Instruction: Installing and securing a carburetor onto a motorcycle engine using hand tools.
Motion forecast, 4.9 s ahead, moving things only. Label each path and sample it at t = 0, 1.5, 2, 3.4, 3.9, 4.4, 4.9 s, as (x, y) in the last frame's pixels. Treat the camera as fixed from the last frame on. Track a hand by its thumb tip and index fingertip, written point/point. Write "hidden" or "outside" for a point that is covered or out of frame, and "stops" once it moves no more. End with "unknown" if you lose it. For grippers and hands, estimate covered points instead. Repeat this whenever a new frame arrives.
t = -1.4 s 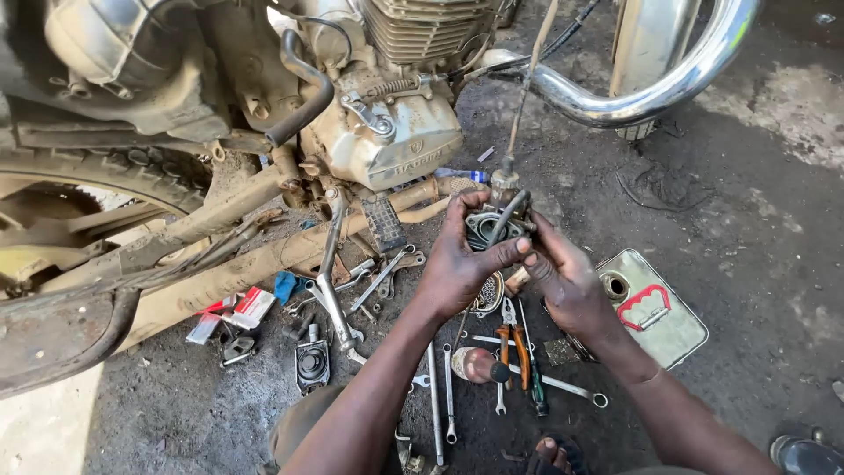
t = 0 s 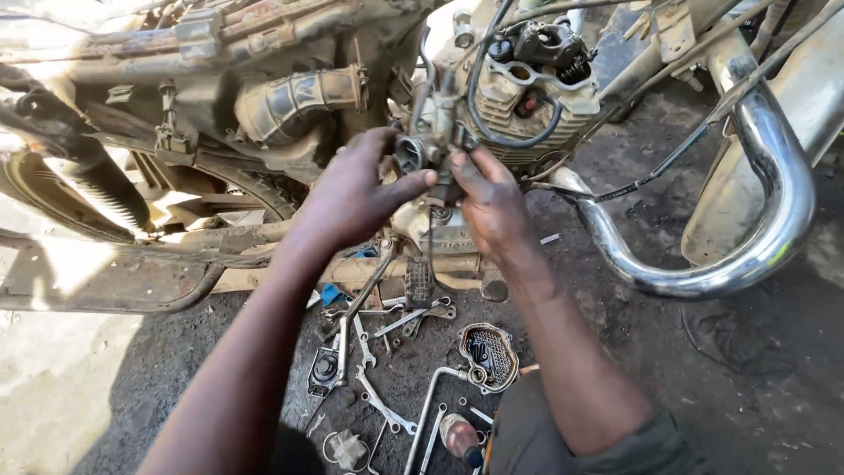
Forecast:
metal carburetor: (433, 148) (389, 100) (392, 98) (411, 104) (396, 98) (406, 96) (405, 101)
ribbed rubber air intake hose: (301, 103) (291, 104) (288, 104) (252, 106) (247, 105) (242, 104) (247, 111)
left hand: (441, 184)/(402, 141) (335, 65)/(337, 65) (333, 64)/(339, 67) (376, 108)/(347, 76) (371, 107)/(351, 73) (362, 111)/(353, 69) (395, 86)/(344, 71)
right hand: (451, 154)/(440, 136) (371, 120)/(390, 109) (381, 102)/(406, 129) (393, 120)/(439, 110) (381, 109)/(403, 109) (386, 109)/(428, 104) (393, 119)/(414, 95)

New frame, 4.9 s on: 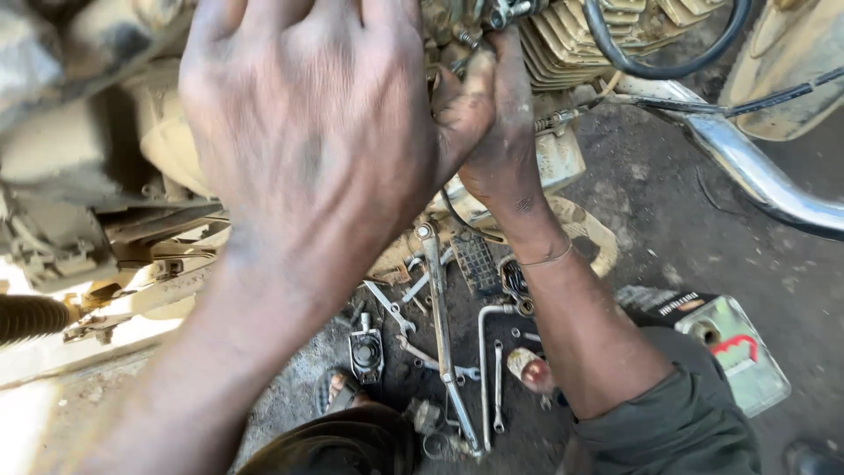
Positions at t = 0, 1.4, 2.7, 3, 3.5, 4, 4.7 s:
metal carburetor: (455, 29) outside outside outside outside outside outside
ribbed rubber air intake hose: (171, 142) outside outside outside (340, 6) outside (213, 67)
left hand: (499, 25)/(377, 17) outside (439, 27)/outside (432, 47)/outside (427, 63)/outside (429, 24)/outside (445, 61)/outside
right hand: (442, 71)/(468, 13) (433, 31)/outside (453, 34)/(474, 8) (467, 13)/(476, 1) (474, 13)/(497, 8) (475, 3)/outside (604, 301)/(599, 312)

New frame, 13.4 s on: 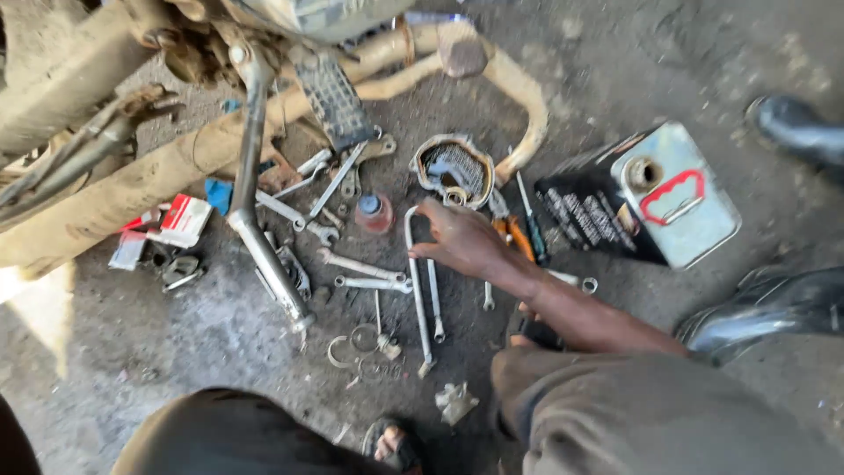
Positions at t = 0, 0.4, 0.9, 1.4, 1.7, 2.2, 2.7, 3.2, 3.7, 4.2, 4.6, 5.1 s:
square metal cover with round center: (293, 273) (293, 273) (262, 288) (248, 332) (257, 334) (258, 334) (277, 334) stops
L-shaped socket wrench: (417, 284) (417, 284) (417, 284) (417, 284) (417, 284) (417, 284) (417, 284) (417, 284) (416, 274) (404, 266) (402, 261) (398, 253)
small crumpled grimy wad: (389, 348) (389, 348) (389, 348) (386, 346) (386, 346) (403, 267) (384, 318) (386, 316) (386, 316) hidden hidden hidden
right hand: (411, 256)/(418, 216) (428, 313)/(428, 290) (424, 315)/(423, 298) (396, 366)/(379, 337) (389, 357)/(377, 328) (395, 283)/(395, 264) (392, 342)/(377, 312) (456, 351)/(461, 341) (461, 338)/(468, 329) (494, 259)/(497, 254) (479, 246)/(484, 262) (462, 19)/outside

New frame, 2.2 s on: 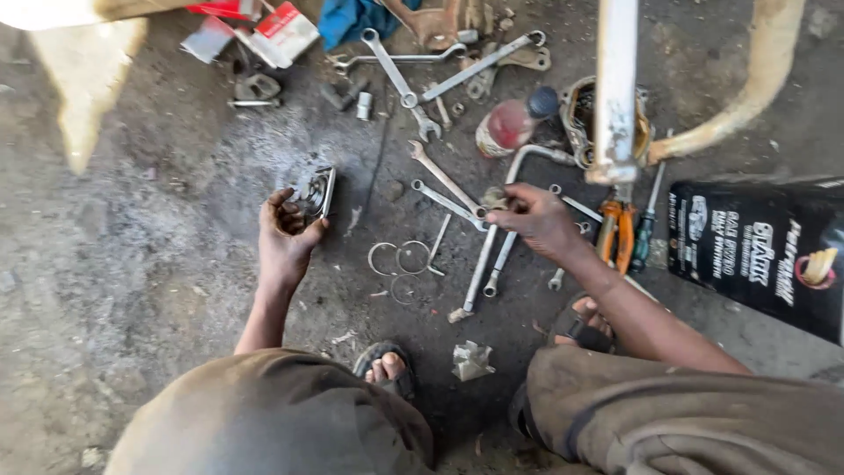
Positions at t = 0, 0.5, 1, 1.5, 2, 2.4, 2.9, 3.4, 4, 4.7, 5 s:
square metal cover with round center: (313, 195) (332, 205) (334, 208) (334, 208) (334, 208) (334, 208) (334, 208) (334, 208) hidden hidden hidden
L-shaped socket wrench: (489, 237) (489, 237) (489, 237) (506, 215) (500, 200) (507, 193) (505, 180) stops
small crumpled grimy wad: (496, 201) (449, 244) (451, 243) (451, 243) hidden hidden hidden hidden hidden hidden hidden
left hand: (326, 221)/(287, 193) (342, 237)/(315, 199) (491, 286)/(485, 281) (484, 291)/(464, 288) (460, 271)/(444, 271) (458, 259)/(440, 264) unknown
right hand: (487, 213)/(492, 193) (453, 272)/(450, 234) (510, 314)/(518, 306) (523, 303)/(531, 298) (590, 241)/(595, 237) (605, 216)/(600, 237) outside unknown

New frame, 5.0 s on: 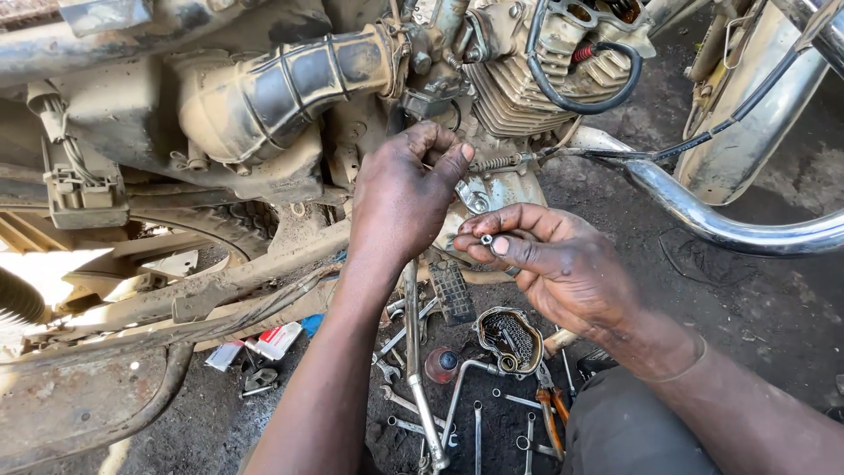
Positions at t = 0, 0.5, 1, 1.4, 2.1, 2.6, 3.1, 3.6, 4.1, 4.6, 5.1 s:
small metal nut: (487, 240) (469, 168) (444, 70) (443, 71) (459, 66) (472, 68) (462, 64) (459, 65) (461, 64) (463, 65) (469, 62)
left hand: (463, 149)/(463, 161) (461, 150)/(455, 161) (451, 146)/(456, 161) (454, 148)/(452, 161) (455, 147)/(453, 155) (461, 146)/(458, 164) (457, 146)/(455, 160) (456, 142)/(449, 159) (451, 136)/(445, 156) stops
right hand: (496, 241)/(481, 228) (457, 65)/(458, 69) (433, 80)/(457, 53) (441, 67)/(447, 63) (462, 73)/(462, 62) (475, 69)/(477, 69) (462, 62)/(472, 57) (465, 65)/(472, 65) (470, 67)/(471, 61) (470, 69)/(472, 66) (479, 78)/(490, 80)

